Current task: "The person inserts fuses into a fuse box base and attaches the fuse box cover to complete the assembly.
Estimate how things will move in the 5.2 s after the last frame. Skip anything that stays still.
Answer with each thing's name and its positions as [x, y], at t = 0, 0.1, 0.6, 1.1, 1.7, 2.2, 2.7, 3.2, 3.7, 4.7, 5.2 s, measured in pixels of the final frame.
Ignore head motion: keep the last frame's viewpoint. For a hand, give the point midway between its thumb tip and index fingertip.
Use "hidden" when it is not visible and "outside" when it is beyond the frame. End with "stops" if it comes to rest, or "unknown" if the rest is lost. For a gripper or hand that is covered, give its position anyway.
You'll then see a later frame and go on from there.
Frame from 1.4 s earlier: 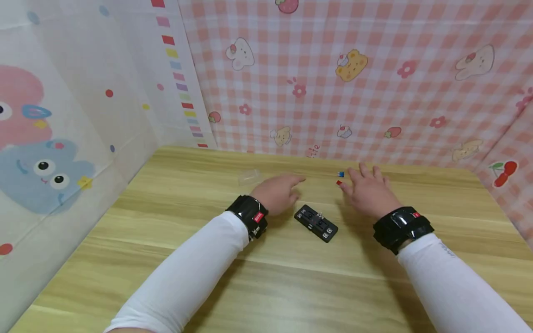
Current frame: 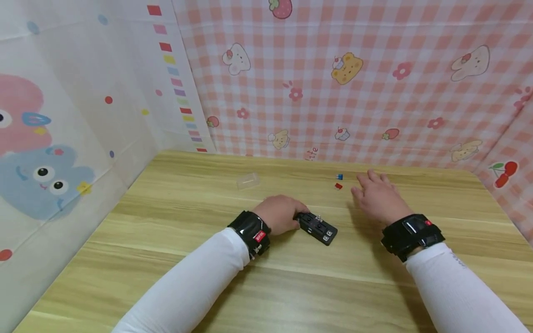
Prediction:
left hand: [302, 218] [302, 218] [299, 221] [298, 224] stops

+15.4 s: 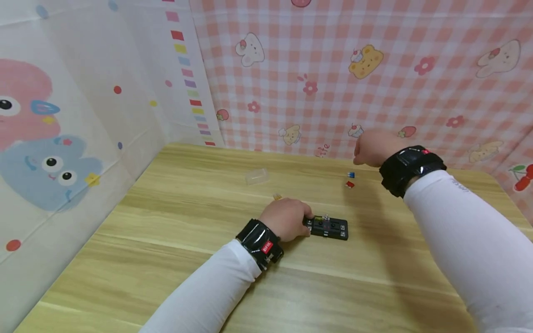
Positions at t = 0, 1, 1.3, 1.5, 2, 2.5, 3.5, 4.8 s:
red blade fuse: [350, 184] hidden hidden hidden hidden hidden [351, 183] [346, 199]
right hand: [349, 162] [347, 182] [347, 181] [347, 180] [346, 181] [346, 183] [347, 185] [342, 199]

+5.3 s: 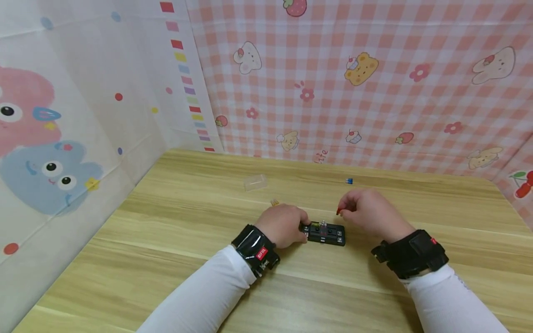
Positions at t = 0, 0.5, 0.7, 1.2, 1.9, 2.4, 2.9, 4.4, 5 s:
red blade fuse: [338, 211] [335, 217] [333, 220] [332, 223] stops
right hand: [335, 210] [332, 217] [330, 220] [328, 222] stops

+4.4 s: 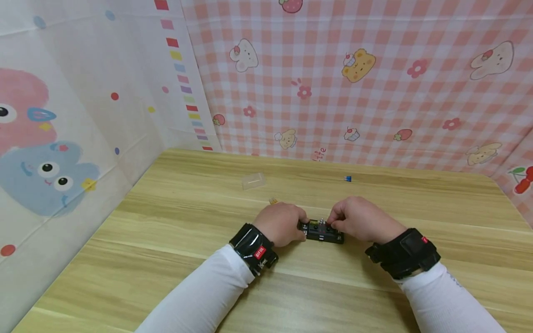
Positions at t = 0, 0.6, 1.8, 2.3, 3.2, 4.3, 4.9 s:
right hand: [327, 225] [327, 225] [327, 225] [327, 225] [326, 223] [341, 196] [345, 186]

